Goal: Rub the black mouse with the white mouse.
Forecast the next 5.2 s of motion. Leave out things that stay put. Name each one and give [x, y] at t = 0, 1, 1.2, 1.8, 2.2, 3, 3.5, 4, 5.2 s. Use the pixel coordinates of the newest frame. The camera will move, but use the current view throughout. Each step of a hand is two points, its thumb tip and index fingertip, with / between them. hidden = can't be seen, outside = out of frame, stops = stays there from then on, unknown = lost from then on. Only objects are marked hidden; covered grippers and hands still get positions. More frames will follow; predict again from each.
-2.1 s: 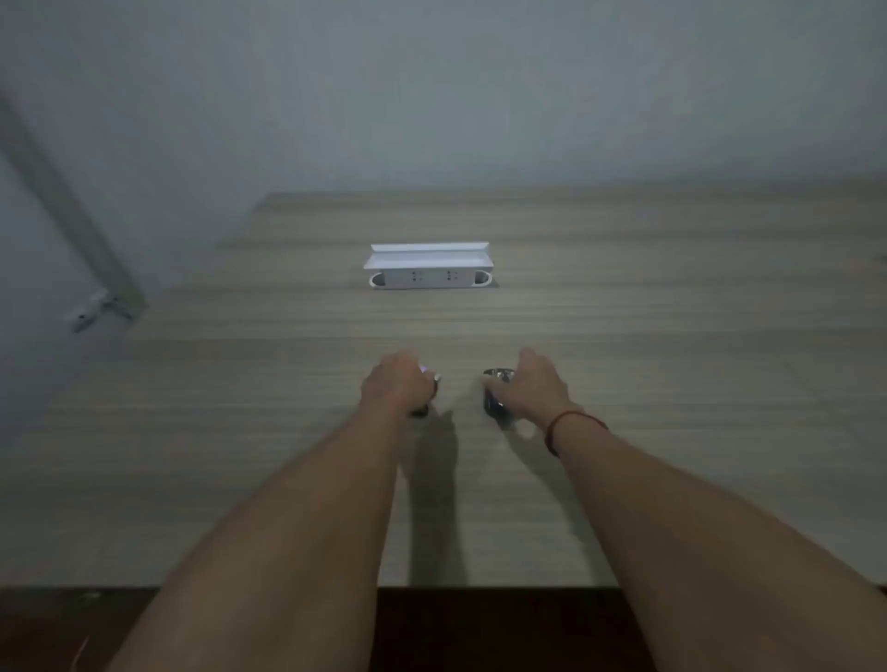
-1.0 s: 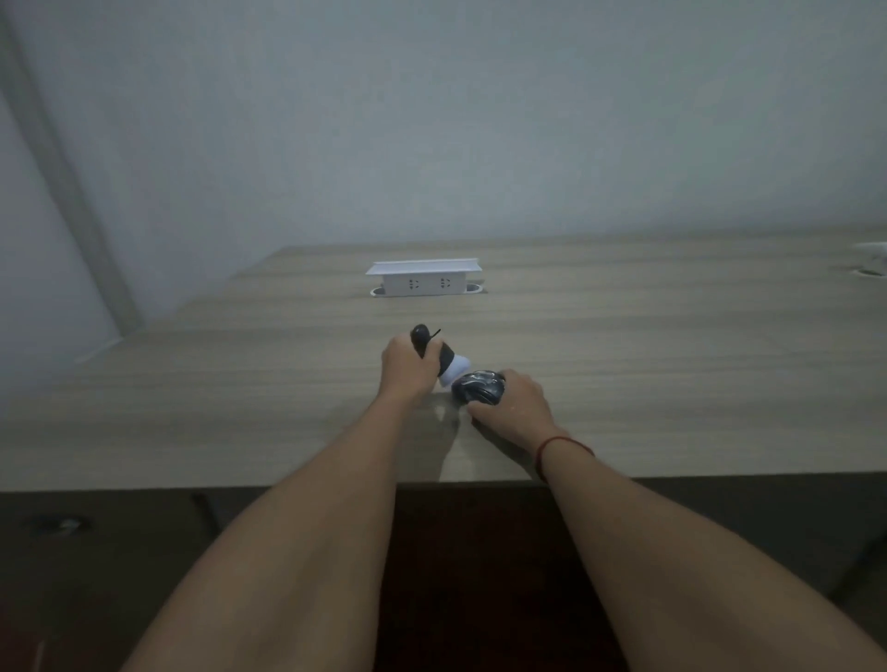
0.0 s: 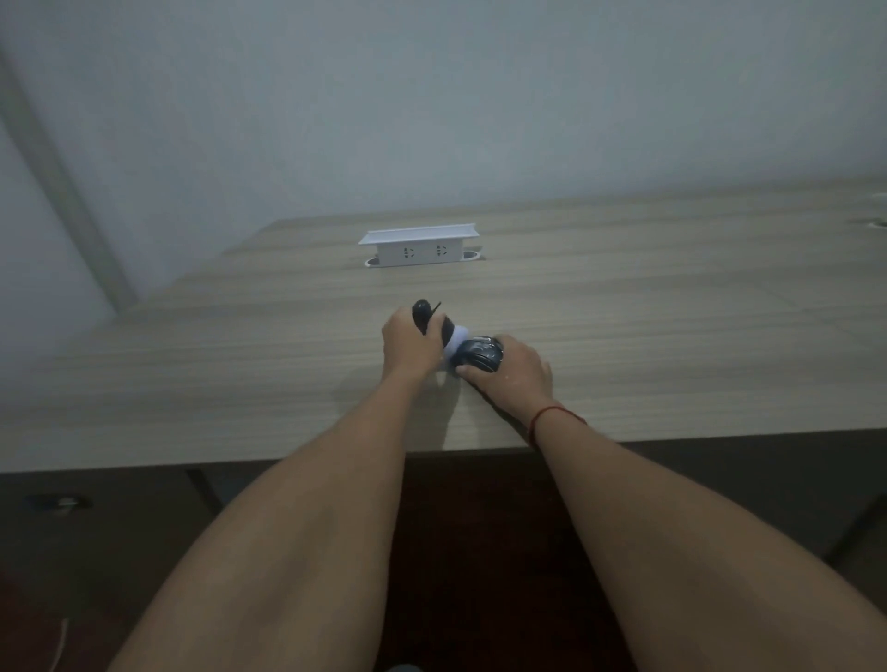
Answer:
black-handled brush with white bristles: [443, 327] [463, 327] [447, 339] [451, 359] [453, 356] [456, 353] [422, 344] [449, 332] [437, 344]
left hand: [438, 314]/[425, 322] [455, 311]/[440, 327] [445, 319]/[430, 331] [453, 339]/[442, 355] [452, 338]/[449, 352] [455, 336]/[449, 344] [420, 324]/[405, 330] [443, 310]/[426, 318] [433, 328]/[416, 330]
right hand: [453, 368]/[479, 355] [462, 370]/[485, 350] [458, 370]/[483, 347] [479, 342]/[486, 352] [479, 340]/[486, 352] [479, 344]/[486, 353] [455, 377]/[484, 350] [452, 377]/[479, 350] [449, 359]/[494, 339]

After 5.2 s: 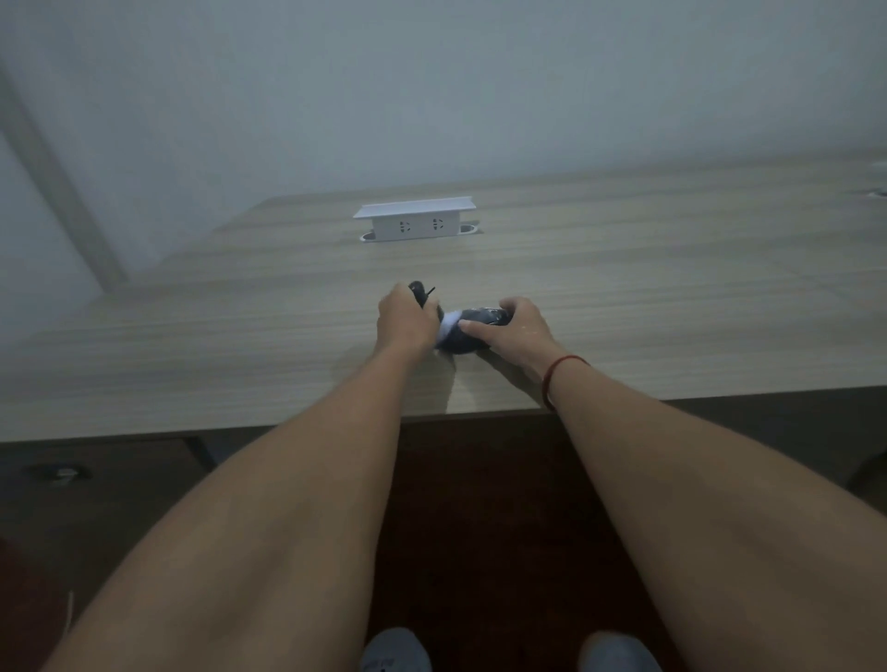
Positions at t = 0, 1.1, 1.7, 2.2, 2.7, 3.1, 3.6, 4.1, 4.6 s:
black-handled brush with white bristles: [435, 312] [436, 320] [454, 310] [448, 305] [448, 313] [463, 291] [437, 306] [445, 302] [472, 290]
left hand: [432, 295]/[414, 299] [432, 302]/[416, 304] [447, 292]/[435, 295] [444, 287]/[433, 298] [446, 296]/[434, 300] [461, 275]/[448, 281] [436, 290]/[425, 290] [444, 281]/[428, 284] [471, 266]/[455, 274]
right hand: [448, 326]/[492, 308] [485, 334]/[515, 299] [452, 343]/[491, 314] [447, 346]/[482, 315] [454, 345]/[484, 316] [464, 344]/[488, 318] [461, 344]/[485, 310] [458, 344]/[484, 311] [451, 347]/[480, 310]

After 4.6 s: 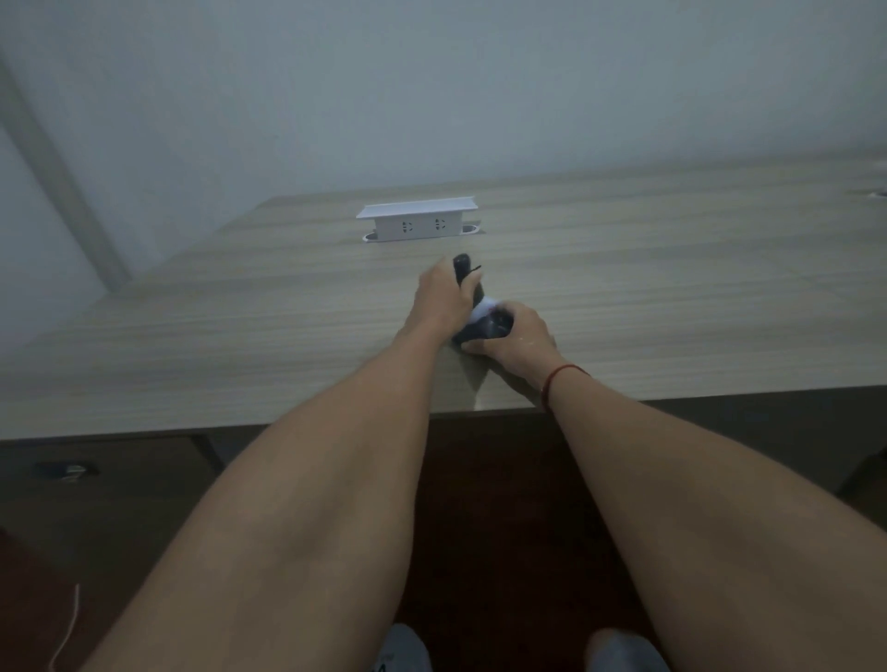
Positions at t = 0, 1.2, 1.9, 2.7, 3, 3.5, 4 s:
black-handled brush with white bristles: [474, 290] [488, 280] [446, 301] [440, 306] [452, 336] [453, 334] [459, 324]
left hand: [473, 266]/[456, 274] [493, 271]/[472, 273] [441, 286]/[429, 294] [438, 291]/[420, 296] [451, 321]/[445, 331] [451, 319]/[444, 327] [454, 309]/[448, 316]
right hand: [453, 346]/[482, 309] [467, 346]/[520, 297] [467, 343]/[494, 305] [473, 316]/[492, 314] [477, 310]/[500, 307] stops

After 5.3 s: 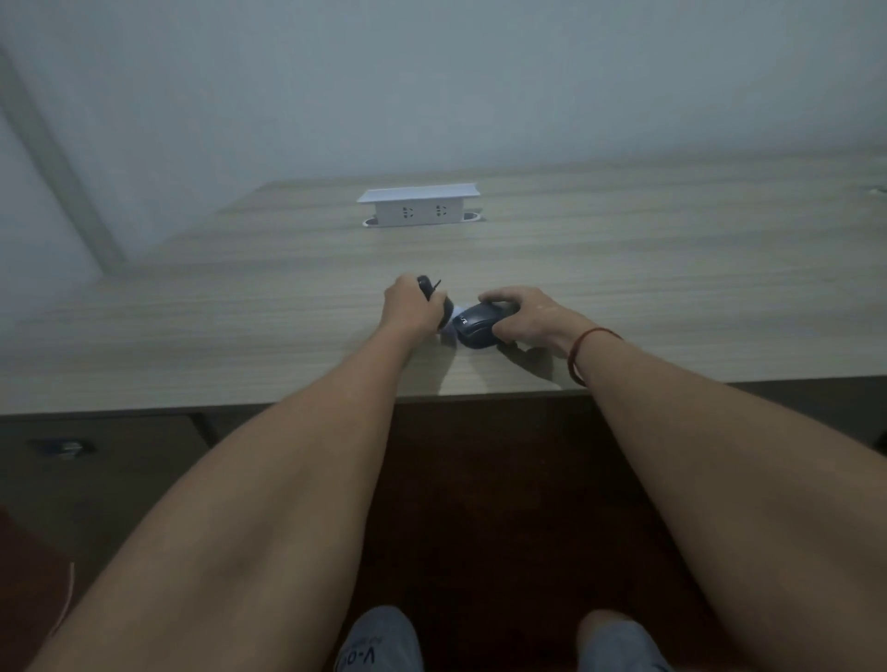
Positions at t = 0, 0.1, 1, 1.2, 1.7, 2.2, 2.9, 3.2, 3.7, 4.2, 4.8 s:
black-handled brush with white bristles: [441, 305] [443, 295] [469, 275] [454, 286] [496, 270] [455, 271] [436, 302] [442, 300] [443, 309] [449, 293] [459, 320]
black computer mouse: [482, 324] [487, 321] [485, 316] [481, 315] [476, 310] [478, 305] [473, 311] [475, 314] [482, 311] stops
left hand: [442, 285]/[426, 292] [440, 277]/[427, 289] [468, 252]/[455, 269] [460, 265]/[448, 276] [508, 251]/[486, 257] [460, 247]/[447, 258] [443, 283]/[433, 295] [444, 286]/[434, 295] [445, 293]/[436, 297] [446, 282]/[437, 287] [466, 305]/[451, 306]
right hand: [499, 336]/[478, 300] [512, 327]/[495, 289] [458, 326]/[505, 287] [458, 325]/[491, 298] [457, 321]/[475, 310] [461, 307]/[482, 317] [482, 289]/[481, 307] [475, 295]/[467, 307] [486, 293]/[480, 306] [495, 297]/[483, 309] [494, 298]/[489, 294]

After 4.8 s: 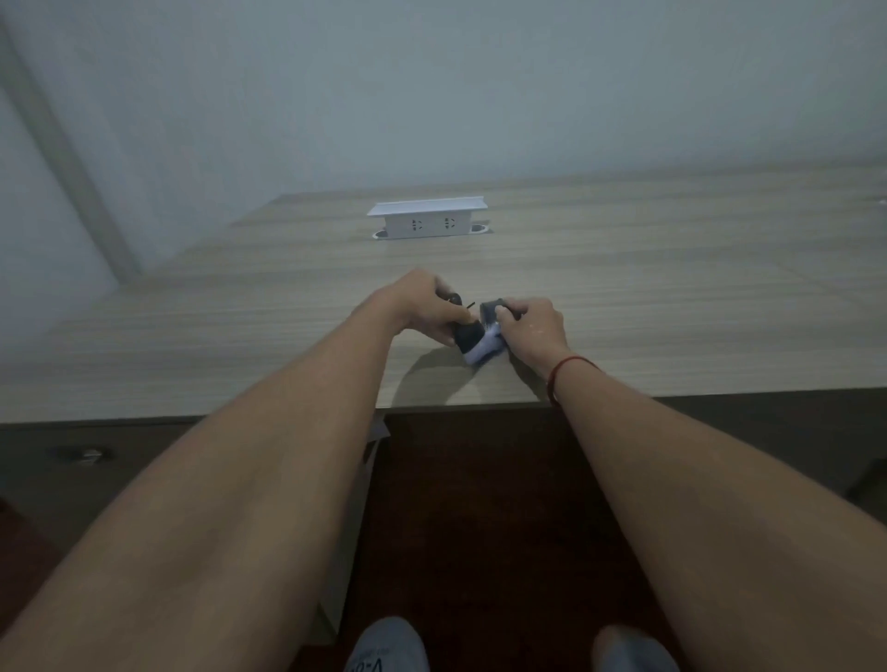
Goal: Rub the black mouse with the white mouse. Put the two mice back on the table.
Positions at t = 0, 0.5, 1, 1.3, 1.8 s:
black-handled brush with white bristles: [468, 331] [465, 315] [465, 303] [463, 297] [439, 329]
left hand: [475, 316]/[461, 317] [465, 304]/[453, 311] [462, 297]/[448, 307] [465, 292]/[457, 302] [438, 318]/[412, 335]

